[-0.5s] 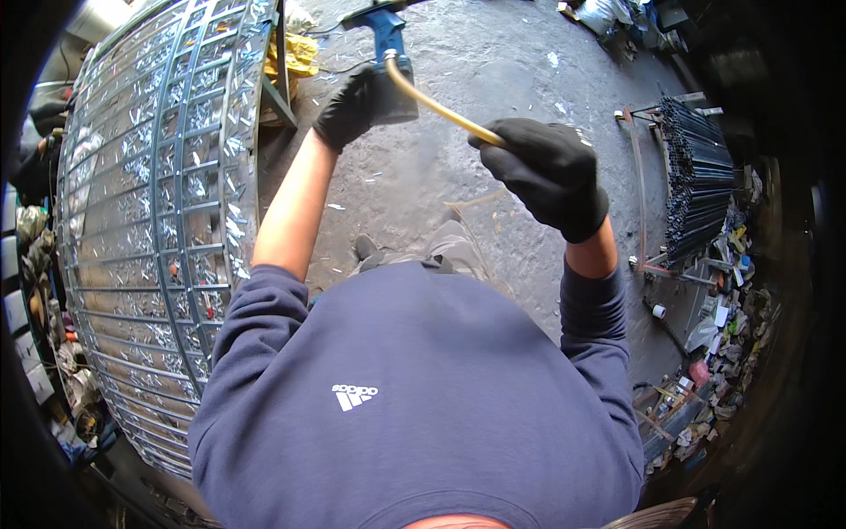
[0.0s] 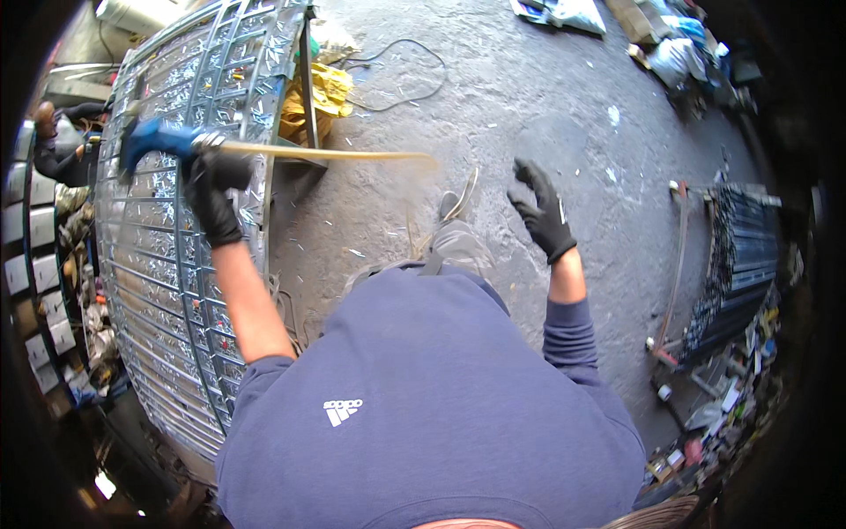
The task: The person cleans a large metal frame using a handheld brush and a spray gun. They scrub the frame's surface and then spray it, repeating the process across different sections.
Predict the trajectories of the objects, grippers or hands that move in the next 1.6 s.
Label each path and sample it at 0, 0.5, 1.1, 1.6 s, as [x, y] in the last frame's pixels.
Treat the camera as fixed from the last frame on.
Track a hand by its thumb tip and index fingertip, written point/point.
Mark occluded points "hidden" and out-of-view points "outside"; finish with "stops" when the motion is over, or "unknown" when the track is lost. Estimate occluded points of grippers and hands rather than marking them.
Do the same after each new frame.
blue and black pneumatic rivet gun: [185, 149] [149, 202] outside outside
yellow air hose: [337, 155] [294, 129] [281, 34] outside
left hand: [203, 164]/[200, 154] [185, 188]/[160, 195] [330, 25]/[320, 20] [315, 110]/[309, 114]
right hand: [513, 193]/[521, 160] [462, 57]/[453, 17] outside unknown

